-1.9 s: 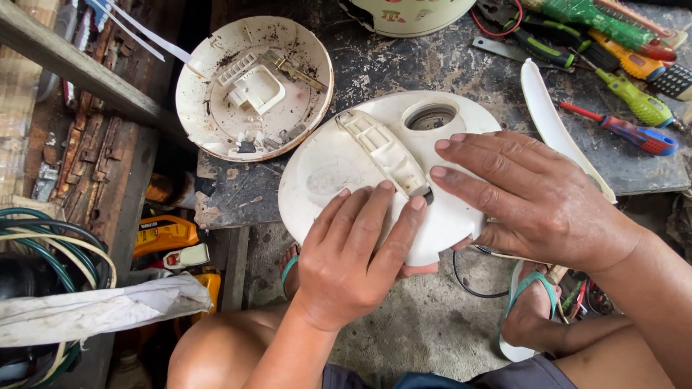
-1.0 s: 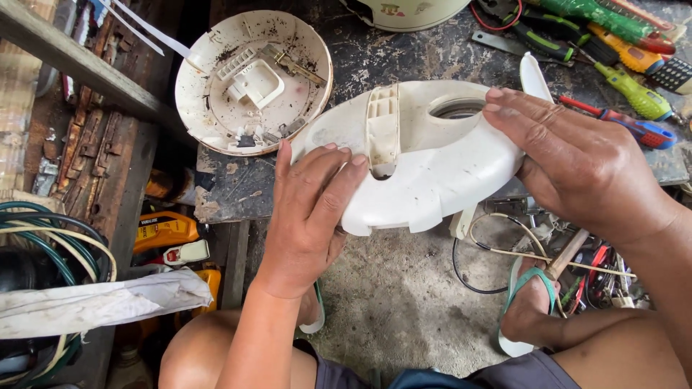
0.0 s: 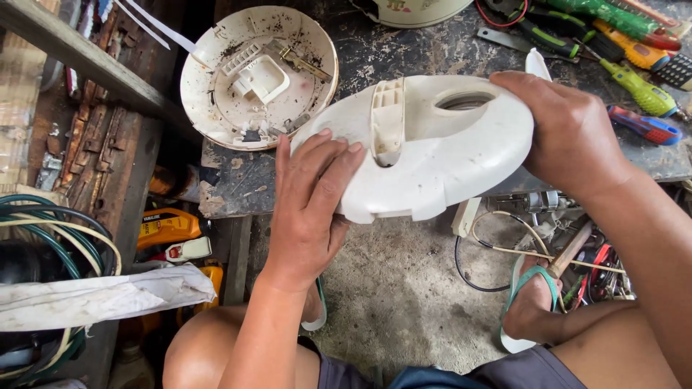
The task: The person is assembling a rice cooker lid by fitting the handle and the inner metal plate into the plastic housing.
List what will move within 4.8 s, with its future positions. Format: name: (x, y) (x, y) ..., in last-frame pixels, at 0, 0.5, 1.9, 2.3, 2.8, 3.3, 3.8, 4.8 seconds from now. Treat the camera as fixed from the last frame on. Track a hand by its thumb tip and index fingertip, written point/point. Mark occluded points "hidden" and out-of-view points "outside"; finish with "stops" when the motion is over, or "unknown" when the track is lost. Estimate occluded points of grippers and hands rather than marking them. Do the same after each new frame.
white plastic rice cooker lid: (413, 146) (430, 139) (461, 217) (456, 217) (455, 212) (464, 209) stops
left hand: (340, 194)/(349, 149) (325, 183)/(319, 124) (378, 197)/(376, 198) (375, 185)/(376, 185) (397, 195)/(391, 194) (400, 189)/(394, 192) (393, 183)/(391, 193) (399, 180)/(397, 187)
right hand: (509, 120)/(497, 75) (519, 115)/(504, 73) (537, 105)/(528, 161) (524, 103)/(540, 159) (452, 180)/(467, 168) (461, 174)/(449, 158) (455, 180)/(457, 169) (462, 181)/(439, 154)

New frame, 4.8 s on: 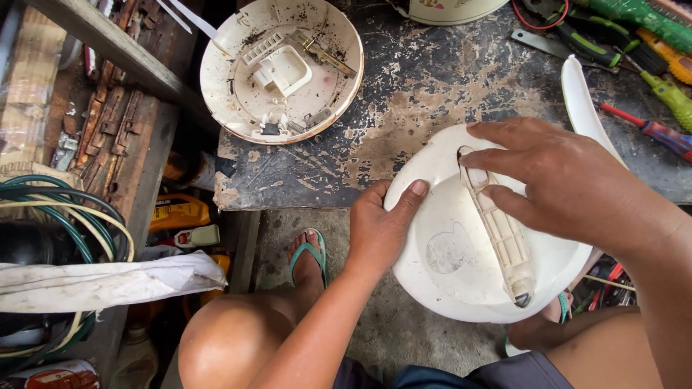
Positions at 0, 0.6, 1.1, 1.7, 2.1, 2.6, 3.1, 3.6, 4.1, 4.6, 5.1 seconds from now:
white plastic rice cooker lid: (489, 221) (491, 208) (498, 174) (508, 192) (513, 189) (515, 190) (511, 189) (518, 190) (515, 187) stops
red and blue screwdriver: (660, 132) (660, 132) (660, 132) (660, 132) (660, 132) (660, 132) (660, 132) (660, 132) (660, 132) (660, 132) (641, 112)
left hand: (421, 186)/(417, 192) (417, 180)/(413, 195) (419, 191)/(423, 188) (426, 192)/(418, 185) (432, 183)/(431, 165) (427, 179)/(432, 164) (436, 167)/(449, 154) (443, 168)/(442, 162) (451, 170)/(446, 161) (452, 170)/(452, 163) (441, 195)/(430, 145)
right hand: (486, 191)/(463, 162) (473, 168)/(484, 156) (452, 139)/(465, 133) (454, 165)/(449, 156) (457, 169)/(449, 156) (466, 151)/(452, 156) (474, 161)/(462, 156) (467, 156)/(474, 152) (481, 159)/(475, 154) (518, 134)/(510, 126) (654, 109)/(636, 108)

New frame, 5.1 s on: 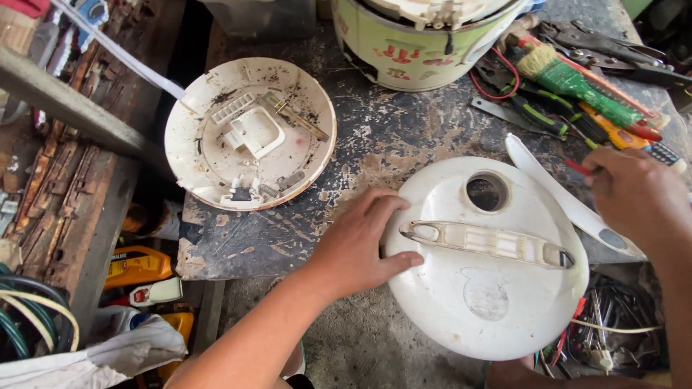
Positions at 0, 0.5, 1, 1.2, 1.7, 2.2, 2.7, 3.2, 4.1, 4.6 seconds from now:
white plastic rice cooker lid: (487, 257) (470, 255) (466, 255) (467, 259) (467, 256) (476, 258) (477, 259) (478, 257) (499, 249) (497, 241)
red and blue screwdriver: (589, 173) (510, 189) (488, 152) (499, 168) (483, 155) (509, 164) (474, 227) (464, 234) (556, 222) (545, 212)
left hand: (420, 262)/(405, 208) (420, 258)/(409, 201) (421, 260)/(410, 201) (420, 261)/(411, 202) (419, 256)/(411, 203) (418, 255)/(419, 207) (422, 261)/(414, 202) (420, 257)/(414, 203) (414, 245)/(415, 260) (444, 260)/(428, 224)
right hand: (600, 171)/(585, 168) (464, 206)/(454, 214) (478, 195)/(448, 200) (474, 215)/(458, 216) (474, 204)/(436, 217) (482, 185)/(477, 168) (462, 231)/(423, 229) (465, 243)/(433, 233) (515, 222)/(505, 183) (519, 201)/(498, 171)

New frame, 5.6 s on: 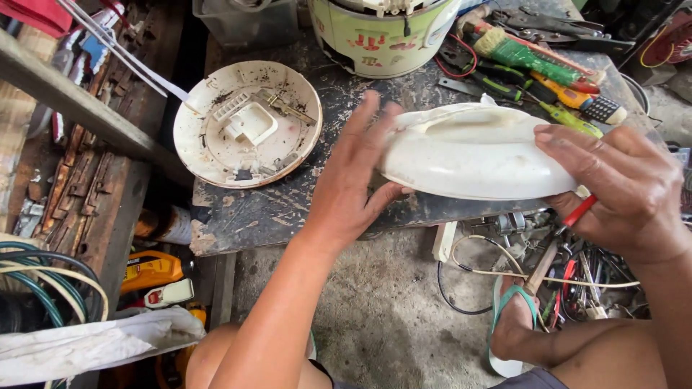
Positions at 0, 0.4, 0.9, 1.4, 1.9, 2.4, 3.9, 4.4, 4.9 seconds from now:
white plastic rice cooker lid: (479, 151) (480, 160) (495, 152) (504, 156) (523, 134) (519, 85) (503, 129) (503, 150) (505, 149)
red and blue screwdriver: (586, 205) (572, 215) (592, 210) (568, 219) (598, 193) (602, 102) (616, 151) (591, 202) (577, 212)
left hand: (415, 190)/(385, 117) (434, 196)/(438, 136) (434, 184)/(439, 135) (472, 193)/(469, 140) (438, 144)/(461, 107) (472, 88)/(474, 45) (462, 183)/(455, 111) (492, 202)/(488, 128) (491, 203)/(481, 133)
right hand: (544, 181)/(543, 138) (520, 215)/(534, 142) (549, 185)/(563, 134) (508, 201)/(559, 142) (544, 164)/(577, 112) (551, 67)/(557, 23) (574, 138)/(563, 91) (518, 188)/(536, 118) (502, 199)/(539, 124)

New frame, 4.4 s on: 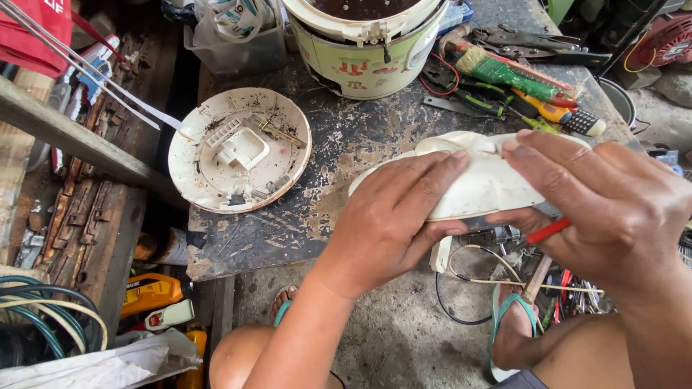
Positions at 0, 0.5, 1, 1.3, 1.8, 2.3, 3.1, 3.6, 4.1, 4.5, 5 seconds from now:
white plastic rice cooker lid: (476, 178) (478, 177) (492, 161) (482, 158) (495, 164) (498, 157) (482, 153) (458, 151) (440, 160) (416, 163) (422, 153)
red and blue screwdriver: hidden (495, 219) (562, 209) hidden (526, 179) (585, 184) hidden hidden hidden hidden (451, 169)
left hand: (468, 227)/(460, 159) (467, 229)/(454, 164) (419, 188)/(422, 149) (394, 184)/(415, 142) (426, 177)/(440, 142) (401, 163)/(404, 131) (426, 158)/(424, 121) (376, 158)/(379, 131) (396, 173)/(398, 125) (349, 171)/(368, 138) (352, 156)/(339, 129)
right hand: (492, 213)/(506, 146) (480, 222)/(510, 151) (526, 196)/(561, 134) (506, 177)/(533, 116) (538, 140)/(536, 137) (568, 135)/(583, 112) (503, 126)/(520, 76) (488, 119)/(506, 84) (461, 153)/(460, 112) (479, 139)/(457, 125) (480, 115)/(489, 82)

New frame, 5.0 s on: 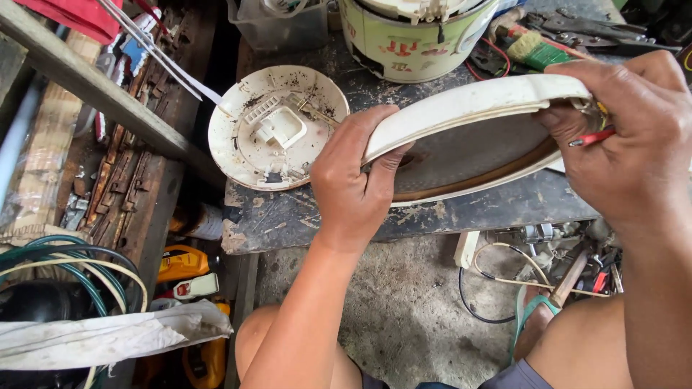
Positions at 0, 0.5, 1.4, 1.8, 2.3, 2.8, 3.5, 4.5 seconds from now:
white plastic rice cooker lid: (476, 138) (483, 139) (401, 117) (421, 121) (432, 137) (462, 168) (476, 138) (468, 126)
red and blue screwdriver: (602, 135) hidden (532, 168) (542, 141) (542, 141) (542, 141) outside (555, 202)
curved white plastic handle cover: (623, 167) (623, 167) (623, 167) (555, 129) (606, 151) stops
left hand: (405, 137)/(393, 109) (416, 138)/(419, 95) (358, 105)/(339, 101) (371, 123)/(360, 110) (361, 131)/(362, 120) (371, 198)/(394, 159) (405, 165)/(402, 111) (431, 128)/(407, 106)
right hand: (541, 102)/(555, 66) (533, 122)/(566, 63) (532, 180)/(511, 161) (550, 145)/(536, 109) (509, 128)/(507, 107) (534, 171)/(550, 142) outside (513, 198)/(563, 199)

